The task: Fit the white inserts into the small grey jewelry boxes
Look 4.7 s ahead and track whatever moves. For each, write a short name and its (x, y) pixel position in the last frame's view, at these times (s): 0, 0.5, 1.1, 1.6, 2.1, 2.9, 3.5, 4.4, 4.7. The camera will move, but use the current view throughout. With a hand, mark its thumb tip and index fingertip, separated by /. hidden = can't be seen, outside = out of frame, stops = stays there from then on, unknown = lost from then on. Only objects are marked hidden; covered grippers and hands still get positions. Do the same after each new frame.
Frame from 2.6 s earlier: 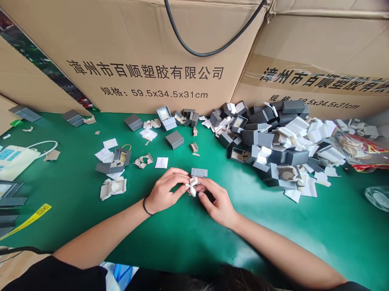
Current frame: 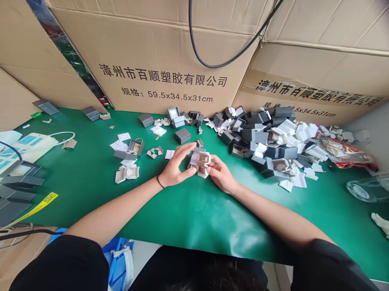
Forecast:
small grey jewelry box: (196, 159) (197, 158) (205, 159) (205, 159) (205, 159) (205, 159) (204, 165) (193, 155) (195, 155)
white folded box insert: (204, 164) (211, 158) (218, 150) (220, 150) (215, 151) (208, 147) (209, 147) (217, 142) (206, 147)
left hand: (196, 170)/(196, 146) (196, 175)/(197, 141) (194, 168)/(197, 143) (195, 172)/(202, 144) (200, 163)/(200, 151) (200, 154)/(201, 156) (202, 162)/(204, 153) (193, 160)/(192, 144) (194, 160)/(192, 144)
right hand: (207, 169)/(205, 161) (215, 161)/(211, 154) (222, 152)/(218, 151) (220, 154)/(218, 147) (215, 154)/(213, 146) (209, 154)/(206, 148) (210, 153)/(205, 148) (215, 148)/(214, 142) (206, 157)/(205, 147)

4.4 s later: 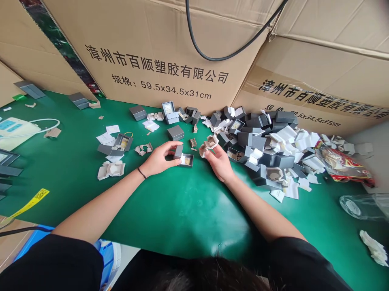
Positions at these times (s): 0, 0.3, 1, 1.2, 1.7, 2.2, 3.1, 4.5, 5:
white folded box insert: (209, 145) (197, 149) (189, 155) (189, 155) (190, 159) (190, 158) (190, 159) (186, 161) hidden
right hand: (206, 152)/(206, 145) (196, 161)/(196, 149) (191, 164)/(188, 154) (190, 164)/(187, 154) (191, 168)/(190, 160) (193, 167)/(191, 161) (188, 165)/(188, 154) (189, 164)/(190, 165) (184, 165)/(188, 163)

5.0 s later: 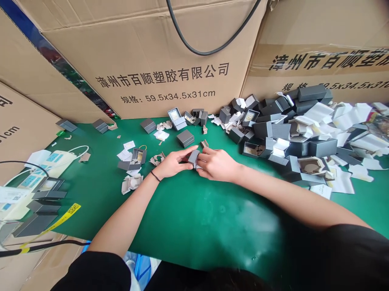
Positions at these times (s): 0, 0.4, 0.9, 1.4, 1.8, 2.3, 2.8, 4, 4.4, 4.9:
small grey jewelry box: (194, 158) (195, 157) (195, 159) (194, 159) (195, 158) (196, 159) (196, 158) (201, 162) (200, 157) (205, 158)
white folded box insert: hidden hidden hidden (198, 167) (200, 165) (202, 163) (201, 163) (203, 167) (201, 159) (206, 161)
left hand: (194, 166)/(197, 146) (194, 166)/(196, 145) (194, 166)/(198, 146) (194, 166)/(197, 147) (194, 166)/(197, 146) (195, 166)/(198, 146) (195, 167)/(198, 147) (202, 162)/(202, 152) (198, 156)/(201, 152) (200, 163)/(204, 150)
right hand: (198, 169)/(202, 166) (200, 166)/(200, 168) (198, 168)/(197, 170) (198, 169)/(194, 170) (199, 168)/(197, 170) (199, 171)/(197, 170) (199, 182)/(195, 171) (203, 161)/(203, 167) (207, 153)/(206, 165) (209, 159)/(209, 168)

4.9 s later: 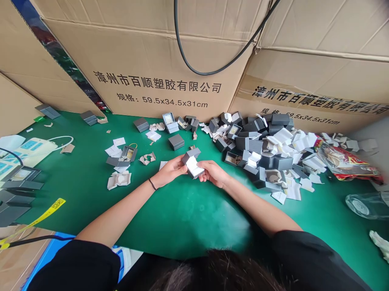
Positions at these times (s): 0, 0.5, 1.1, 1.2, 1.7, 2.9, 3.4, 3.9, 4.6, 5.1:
small grey jewelry box: (193, 163) (198, 167) (197, 175) (196, 173) (199, 188) (196, 167) (243, 130) hidden hidden hidden
white folded box insert: (193, 166) hidden hidden hidden (197, 175) hidden hidden hidden hidden hidden
open grey box with yellowish interior: (124, 157) (124, 157) (124, 157) (124, 157) (124, 157) (124, 157) (124, 157) (124, 157) (120, 159) (145, 132)
unfolded white insert tray: (119, 179) (119, 179) (119, 179) (119, 179) (119, 179) (119, 179) (119, 179) (119, 179) (105, 182) (150, 149)
left hand: (188, 167)/(192, 155) (188, 173)/(195, 159) (183, 172)/(195, 166) (183, 173)/(194, 167) (187, 188)/(194, 172) (189, 174)/(193, 158) (230, 140)/(240, 119) (232, 126)/(236, 115) (150, 168)/(132, 153) (132, 146)/(122, 137)
right hand: (196, 164)/(195, 172) (195, 168)/(196, 165) (192, 175)/(194, 173) (193, 174)/(194, 173) (197, 187)/(196, 188) (194, 175)/(195, 161) (240, 136)/(237, 124) (253, 119)/(257, 105) (194, 174)/(189, 164) (213, 160)/(206, 159)

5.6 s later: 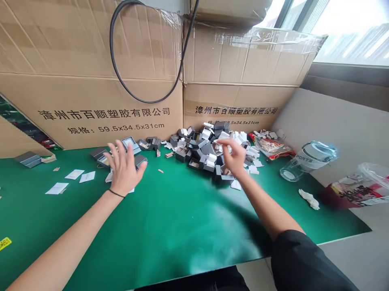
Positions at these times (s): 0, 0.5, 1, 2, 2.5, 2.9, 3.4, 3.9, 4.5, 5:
small grey jewelry box: hidden hidden hidden hidden hidden hidden hidden (188, 153) (191, 151) (195, 146)
pile of grey boxes and white inserts: (213, 151) (213, 151) (218, 151) (218, 152) (175, 165) (140, 174) (111, 178) (106, 176) stops
left hand: (148, 164)/(133, 144) (258, 204)/(263, 193) (255, 197)/(257, 182) (258, 188)/(256, 175) (211, 198)/(215, 193) (170, 200)/(172, 199) (159, 183)/(158, 175) (180, 193)/(176, 196) (198, 178)/(198, 173) (183, 161)/(184, 156)
right hand: (225, 146)/(218, 144) (266, 144)/(258, 146) (255, 142)/(246, 144) (228, 141)/(226, 141) (200, 146)/(196, 144) unknown

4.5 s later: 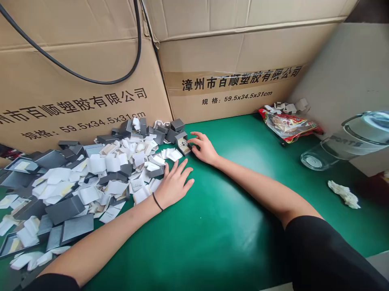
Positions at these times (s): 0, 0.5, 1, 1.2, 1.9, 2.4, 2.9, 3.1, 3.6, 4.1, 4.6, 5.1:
small grey jewelry box: (183, 144) (186, 138) (166, 154) (168, 154) (170, 149) (171, 154) stops
small white insert: hidden hidden hidden hidden (187, 128) (172, 152) stops
left hand: (193, 179)/(193, 171) (171, 159)/(173, 152) (160, 150)/(169, 147) (161, 155)/(168, 149) (163, 149)/(174, 148) (166, 150)/(171, 151) (168, 152)/(167, 155) (168, 152)/(167, 155) (167, 151)/(169, 150) (166, 151)/(169, 150) (166, 153)/(170, 147) (167, 155)/(170, 147)
right hand: (194, 146)/(187, 144) (188, 153)/(185, 153) (184, 155)/(177, 152) (173, 154)/(169, 151) (190, 132)/(192, 134) (175, 155)/(176, 158) (177, 158)/(175, 161) (179, 160)/(174, 162) (176, 155)/(172, 151) (174, 156)/(172, 152) stops

